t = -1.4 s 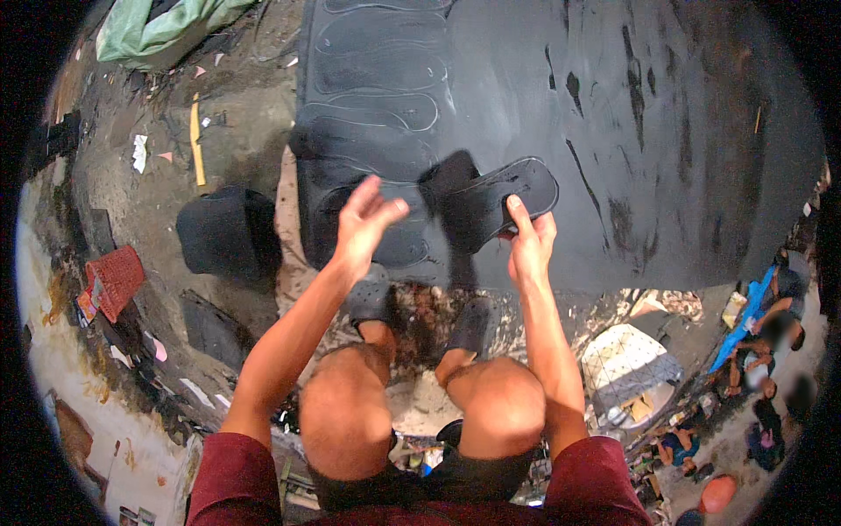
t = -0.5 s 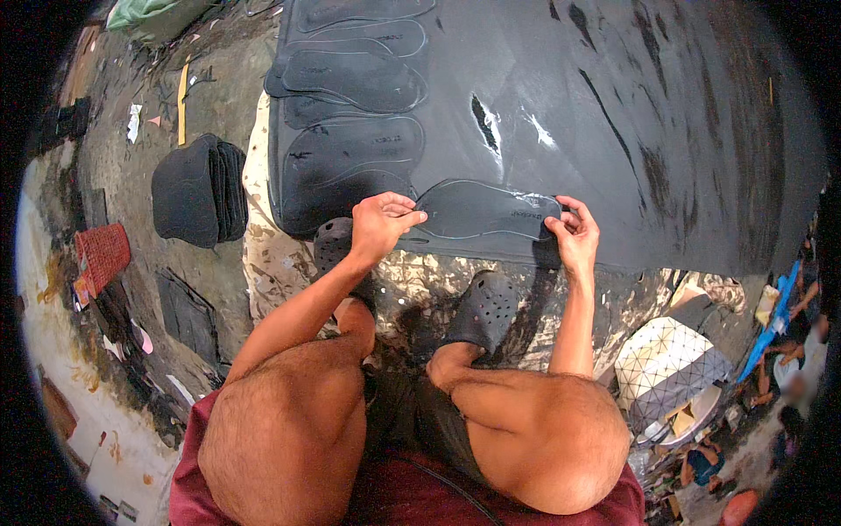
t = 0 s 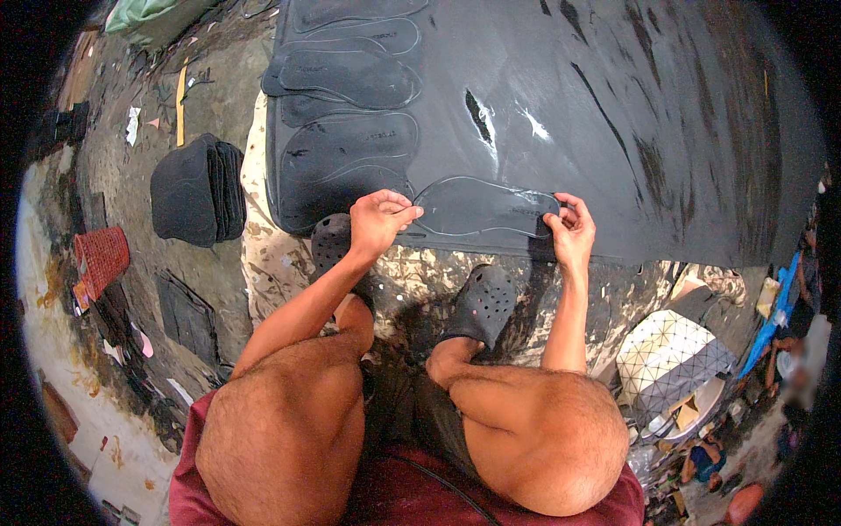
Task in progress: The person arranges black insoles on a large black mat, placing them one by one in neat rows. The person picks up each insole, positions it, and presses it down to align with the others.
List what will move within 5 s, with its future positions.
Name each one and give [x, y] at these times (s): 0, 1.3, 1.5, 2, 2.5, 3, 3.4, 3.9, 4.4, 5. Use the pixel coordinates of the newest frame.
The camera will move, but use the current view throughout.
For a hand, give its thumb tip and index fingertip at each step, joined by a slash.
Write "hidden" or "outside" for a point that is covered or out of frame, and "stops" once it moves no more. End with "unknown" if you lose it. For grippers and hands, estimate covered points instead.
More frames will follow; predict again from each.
black insole: [342, 76] [336, 70] [493, 174] [485, 149] [493, 152] [498, 152] [489, 153] [498, 143] stops
black insole: hidden hidden [332, 65] [332, 65] [332, 65] [332, 65] [332, 65] [336, 68] [318, 52] [249, 25]
left hand: [421, 208]/[411, 205] [357, 81]/[343, 67] [464, 157]/[444, 122] [421, 141]/[412, 132] [426, 143]/[415, 136] [432, 141]/[419, 135] [434, 157]/[427, 147] [336, 72]/[351, 39] [312, 45]/[321, 29] [238, 10]/[225, 5]
right hand: [549, 217]/[558, 197] [566, 207]/[584, 184] [569, 184]/[592, 156] [543, 154]/[553, 132] [547, 154]/[555, 135] [552, 154]/[561, 135] [545, 171]/[555, 154] [542, 171]/[556, 150] [358, 97]/[389, 50] [397, 158]/[374, 147]

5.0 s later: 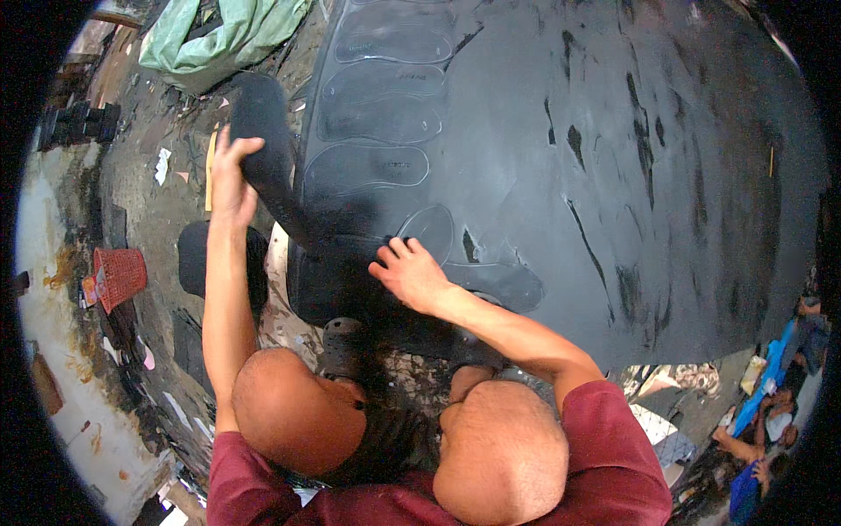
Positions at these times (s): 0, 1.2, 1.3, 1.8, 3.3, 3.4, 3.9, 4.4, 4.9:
black insole: [269, 151] hidden hidden hidden [347, 148] [347, 148] [347, 148] [347, 148] [340, 144]
black insole: [418, 237] hidden hidden hidden [365, 193] stops
black insole: hidden hidden hidden outside [486, 239] [489, 241] [492, 239] [492, 239] [475, 237]
left hand: [258, 140]/[247, 116] [445, 82]/[393, 34] [444, 84]/[393, 35] [436, 90]/[388, 44] [429, 235]/[424, 224] [431, 235]/[426, 224] [428, 223]/[421, 215] [432, 229]/[422, 220] [315, 179]/[286, 176]
right hand: [395, 282]/[377, 269] [463, 13]/[464, 8] [457, 3]/outside outside [538, 253]/[555, 232] [539, 255]/[558, 231] [534, 252]/[556, 229] [534, 252]/[559, 230] [558, 245]/[565, 221]

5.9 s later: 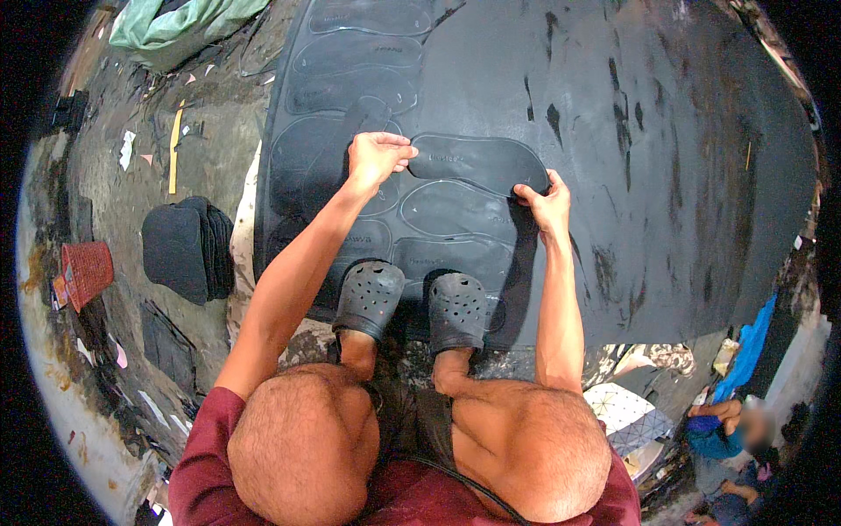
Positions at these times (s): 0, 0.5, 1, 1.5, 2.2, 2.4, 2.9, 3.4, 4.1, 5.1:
stack of black insole sheets: [187, 249] [187, 249] [187, 249] [187, 249] [176, 246] [170, 240] [284, 93] [324, 43] [316, 68] [317, 52]
left hand: [414, 149]/[406, 143] [416, 151]/[414, 141] [443, 177]/[433, 152] [334, 171]/[327, 152] [165, 254]/[176, 252] [155, 247]/[161, 242] [253, 138]/[274, 116] [249, 54]/[252, 54] [270, 75]/[252, 84] [398, 67]/[387, 44]
right hand: [517, 187]/[528, 173] [515, 186]/[532, 174] [518, 190]/[524, 172] [526, 195]/[525, 173] [506, 194]/[512, 173] [500, 196]/[506, 177] [328, 109]/[371, 88] [368, 34]/[411, 28] [421, 75]/[439, 51] [529, 84]/[531, 69]

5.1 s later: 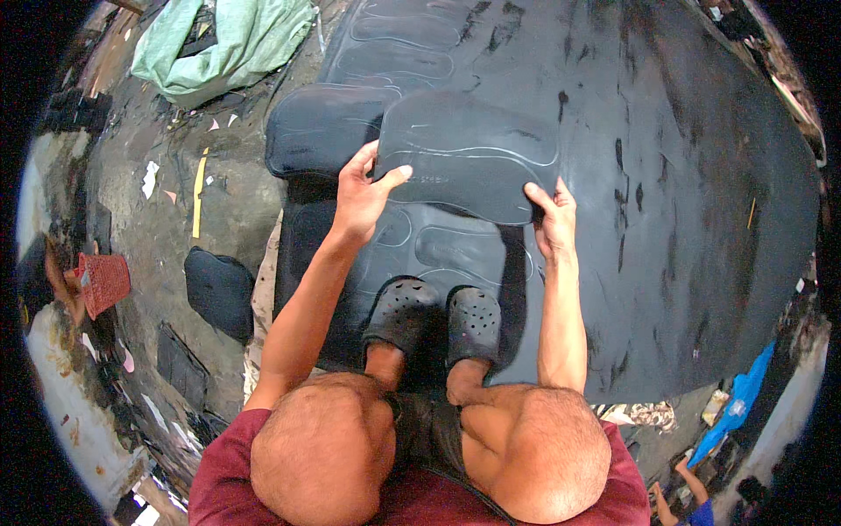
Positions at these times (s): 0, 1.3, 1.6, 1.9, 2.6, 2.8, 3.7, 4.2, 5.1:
black insole: hidden [490, 243] [488, 201] [491, 210] [489, 208] [484, 206] stops
black double-insole sheet: [468, 155] [458, 304] [458, 304] [458, 304] [458, 304] [458, 304] [510, 144] [503, 147] [496, 141]
left hand: [411, 173]/[402, 144] [450, 269]/[461, 226] [432, 193]/[419, 187] [438, 200]/[424, 193] [436, 194]/[422, 190] [433, 202]/[423, 194] [445, 143]/[431, 131] [440, 144]/[432, 129] [301, 137]/[280, 128]
right hand: [533, 186]/[537, 166] [537, 231]/[552, 196] [537, 215]/[552, 195] [536, 221]/[548, 205] [534, 220]/[548, 205] [533, 226]/[545, 213] [558, 182]/[576, 162] [543, 175]/[560, 156] [533, 187]/[550, 172]

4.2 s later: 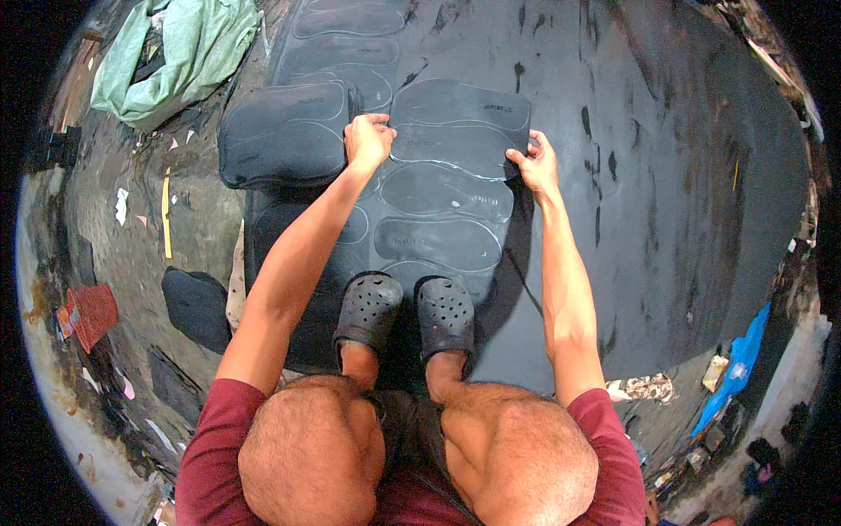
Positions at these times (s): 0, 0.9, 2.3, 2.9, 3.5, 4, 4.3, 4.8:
black double-insole sheet: hidden hidden [455, 31] [470, 58] stops
left hand: [394, 132]/[385, 118] [255, 143]/[235, 137] [404, 26]/[393, 11] [409, 62]/[399, 56] [447, 74]/[438, 46] [418, 59]/[415, 44] [260, 144]/[232, 134] [242, 146]/[222, 148]
right hand: [507, 153]/[525, 131] [496, 166]/[514, 149] [525, 61]/[520, 61] [513, 71]/[530, 58] [513, 76]/[530, 46] [497, 90]/[508, 67] [458, 86]/[465, 73] [327, 111]/[379, 98]

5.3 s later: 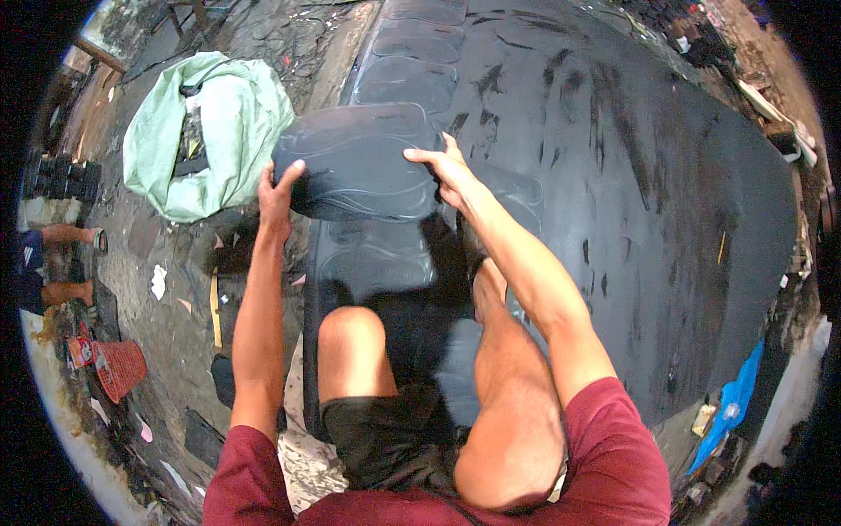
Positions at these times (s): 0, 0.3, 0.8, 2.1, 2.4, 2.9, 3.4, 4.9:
stack of black insole sheets: [357, 163] [377, 144] [376, 137] stops
left hand: [301, 166]/[281, 161] [325, 164]/[291, 159] [331, 163]/[303, 163] [440, 136]/[438, 134] [440, 138]/[438, 131] [444, 144]/[444, 137] [447, 156]/[452, 141] [453, 74]/[446, 67]
right hand: [403, 159]/[435, 137] [399, 146]/[425, 127] [412, 148]/[443, 125] [534, 166]/[537, 157] [531, 167]/[535, 159] [528, 163]/[534, 157] [532, 162]/[544, 151] [532, 96]/[553, 87]

